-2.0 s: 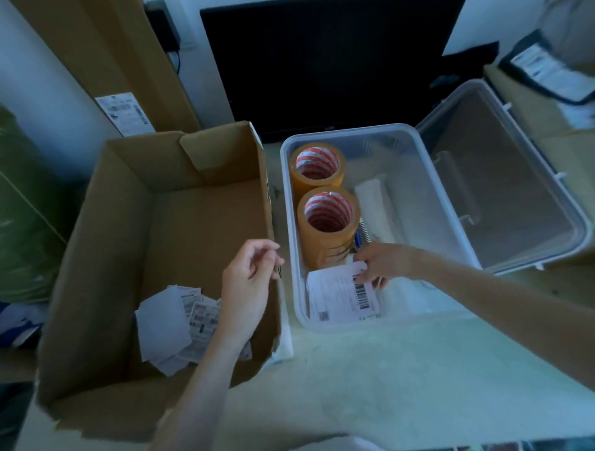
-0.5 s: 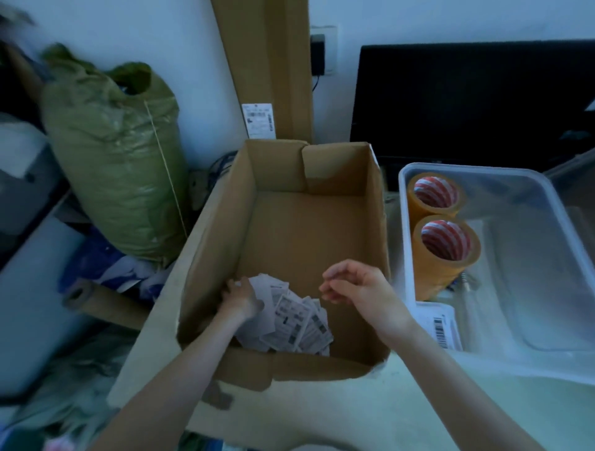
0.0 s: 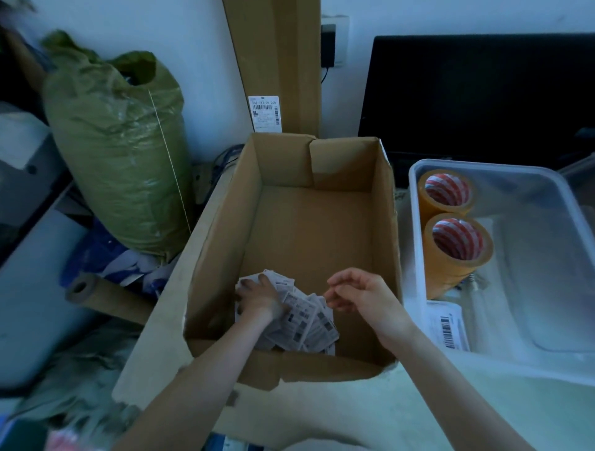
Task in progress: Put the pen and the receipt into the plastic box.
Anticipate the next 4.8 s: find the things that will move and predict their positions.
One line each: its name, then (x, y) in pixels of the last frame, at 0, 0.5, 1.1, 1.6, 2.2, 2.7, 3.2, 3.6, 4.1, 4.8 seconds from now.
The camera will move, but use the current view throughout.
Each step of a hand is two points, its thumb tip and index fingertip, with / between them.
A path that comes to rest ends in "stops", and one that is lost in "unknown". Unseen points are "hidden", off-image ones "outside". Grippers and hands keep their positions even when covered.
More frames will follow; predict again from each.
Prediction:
small stack of printed receipts: (260, 293) (256, 295) (299, 269) (317, 271) (329, 276) (330, 272) (326, 262) (354, 253) (427, 278) (473, 298)
left hand: (290, 303)/(257, 273) (252, 279)/(252, 284) (282, 255)/(285, 256) (300, 263)/(302, 263) (316, 266)/(304, 262) (274, 247)/(276, 245) (304, 245)/(288, 229) (335, 229)/(330, 214) (391, 243)/(398, 245) (432, 245)/(441, 251)
right hand: (338, 288)/(328, 285) (340, 289)/(329, 287) (331, 278)/(326, 272) (344, 263)/(335, 261) (339, 266)/(331, 258) (352, 262)/(341, 249) (324, 280)/(321, 262) (369, 259)/(363, 257) (439, 280)/(439, 269) (489, 302)/(494, 305)

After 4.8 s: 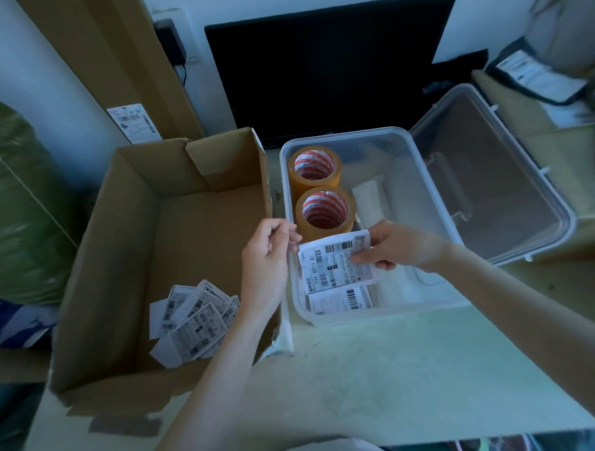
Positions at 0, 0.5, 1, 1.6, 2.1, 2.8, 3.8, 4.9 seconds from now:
small stack of printed receipts: (336, 262) (334, 294) (337, 289) stops
stack of printed receipts: (198, 332) (198, 332) (198, 332) (198, 332) (201, 334) (187, 294) (216, 260) (199, 274)
left hand: (284, 225)/(296, 228) (275, 234)/(286, 234) (264, 243)/(275, 243) (186, 283)/(185, 275) (194, 327)/(194, 318) (181, 272)/(189, 278) (187, 293)/(184, 294) (171, 260)/(186, 256)
right hand: (355, 261)/(354, 264) (354, 299)/(347, 294) (353, 271)/(341, 266) (233, 273)/(224, 269) (222, 286)/(211, 280) (213, 280)/(204, 280) (244, 249)/(234, 245) (225, 263)/(231, 245)

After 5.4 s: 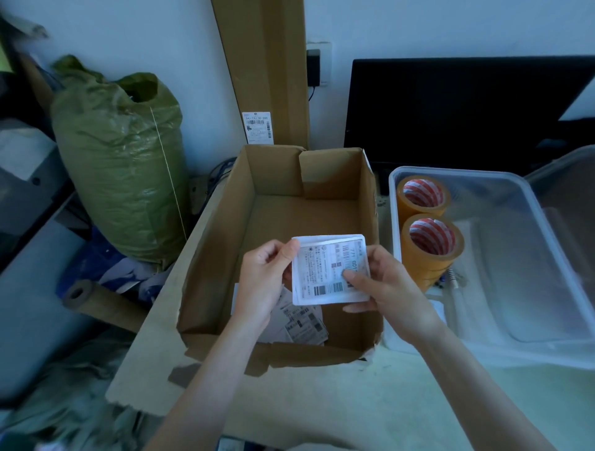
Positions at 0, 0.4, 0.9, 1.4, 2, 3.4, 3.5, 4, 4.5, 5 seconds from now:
stack of printed receipts: (330, 270) (332, 272) (338, 259) (344, 257) (342, 260) (344, 253) (342, 253) (339, 260) (348, 255) (334, 260)
printed receipt slip: hidden hidden (262, 299) (265, 298) (272, 282) hidden hidden hidden hidden hidden
printed receipt slip: hidden hidden hidden hidden hidden (265, 300) (265, 300) (265, 301) (277, 253) (324, 265)
left hand: (299, 241)/(301, 259) (308, 252)/(307, 261) (286, 254)/(278, 252) (268, 305)/(247, 278) (269, 276)/(268, 272) (266, 291)/(258, 285) (262, 303)/(253, 283) (264, 309)/(255, 300) (271, 250)/(279, 252) (325, 253)/(318, 258)
right hand: (343, 274)/(346, 258) (346, 264)/(343, 256) (352, 255)/(343, 243) (358, 257)/(352, 244) (356, 261)/(351, 246) (358, 255)/(351, 243) (357, 256)/(349, 243) (356, 262)/(347, 250) (365, 257)/(358, 246) (354, 263)/(345, 253)

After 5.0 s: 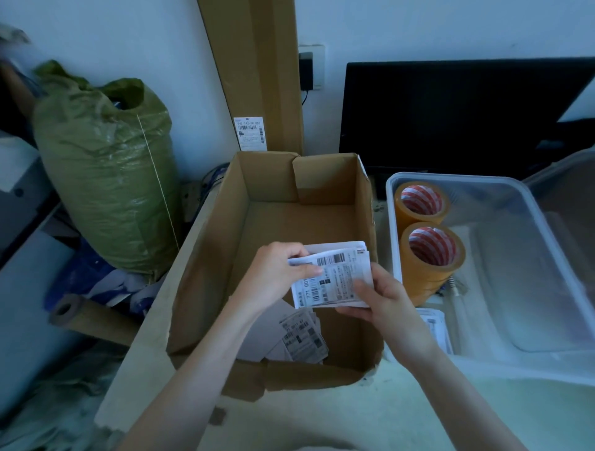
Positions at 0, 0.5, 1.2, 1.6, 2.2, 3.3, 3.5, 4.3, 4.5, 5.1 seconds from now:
stack of printed receipts: (332, 275) (357, 270) (460, 293) (426, 332) (440, 331) stops
white receipt with barcode and QR code: (265, 327) (265, 327) (265, 327) (265, 327) (265, 327) (265, 327) (271, 320) (270, 306) (292, 304) (353, 284)
left hand: (322, 267)/(315, 273) (330, 261)/(330, 263) (415, 273)/(416, 278) (380, 275)/(390, 277) (371, 274)/(381, 277) (281, 353)/(285, 310) (276, 348)/(283, 311) (269, 283)/(266, 291) (282, 272)/(287, 290) (285, 286)/(283, 280)
right hand: (352, 278)/(343, 267) (374, 276)/(363, 260) (472, 305)/(465, 300) (447, 341)/(433, 320) (450, 308)/(442, 304) (357, 292)/(351, 286) (354, 293)/(347, 288) (350, 297)/(342, 291) (335, 295)/(331, 281) (373, 274)/(368, 273)

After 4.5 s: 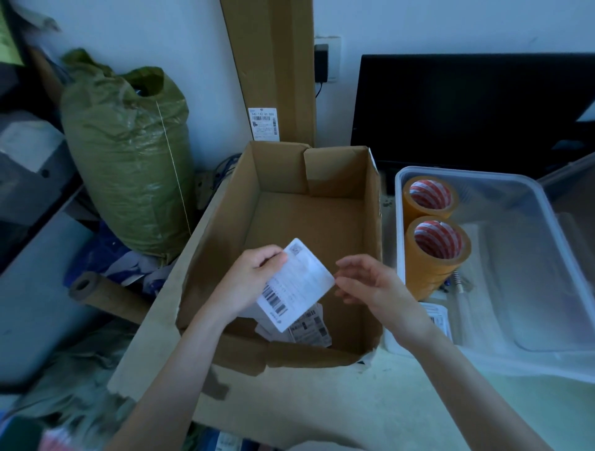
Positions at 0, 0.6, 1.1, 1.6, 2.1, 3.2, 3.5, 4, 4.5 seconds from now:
white receipt with barcode and QR code: (295, 285) (355, 268) (364, 266) (366, 268) (366, 268) (361, 258) (364, 258) (383, 245) hidden
fanned bunch of printed receipts: (309, 326) (309, 326) (309, 326) (302, 302) (280, 266) (316, 247) (320, 246) (339, 260) (397, 250)
left hand: (287, 255)/(291, 273) (291, 272)/(288, 266) (304, 322)/(298, 297) (290, 295)/(291, 291) (266, 262)/(271, 255) (301, 242)/(304, 233) (301, 237)/(300, 225) (312, 254)/(316, 239) (374, 252)/(374, 232)
right hand: (337, 279)/(335, 266) (376, 261)/(371, 260) (384, 265)/(382, 261) (387, 266)/(383, 263) (388, 265)/(385, 262) (369, 246)/(350, 240) (358, 259)/(350, 244) (390, 252)/(373, 240) (420, 259)/(409, 239)

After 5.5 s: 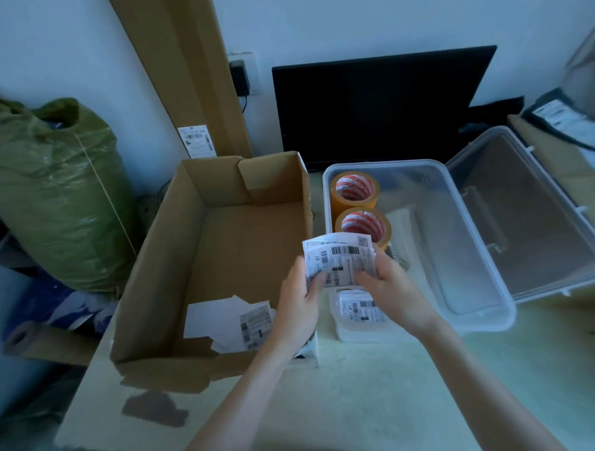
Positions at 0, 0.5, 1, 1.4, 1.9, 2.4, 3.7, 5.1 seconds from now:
fanned bunch of printed receipts: (340, 260) (376, 284) (367, 306) stops
few printed receipts: (256, 326) (256, 326) (256, 326) (256, 326) (256, 326) (256, 326) (235, 292) (253, 282)
left hand: (326, 269)/(329, 262) (323, 261)/(331, 259) (303, 268)/(313, 266) (281, 267)/(291, 265) (240, 286)/(240, 273) (216, 317)/(221, 287) (217, 285)/(222, 281) (240, 284)/(225, 271)
right hand: (355, 273)/(341, 252) (395, 295)/(397, 294) (391, 315)/(379, 297) (382, 270)/(375, 263) (298, 277)/(292, 272) (279, 285)/(270, 280) (288, 281)/(278, 277) (270, 273)/(261, 267)

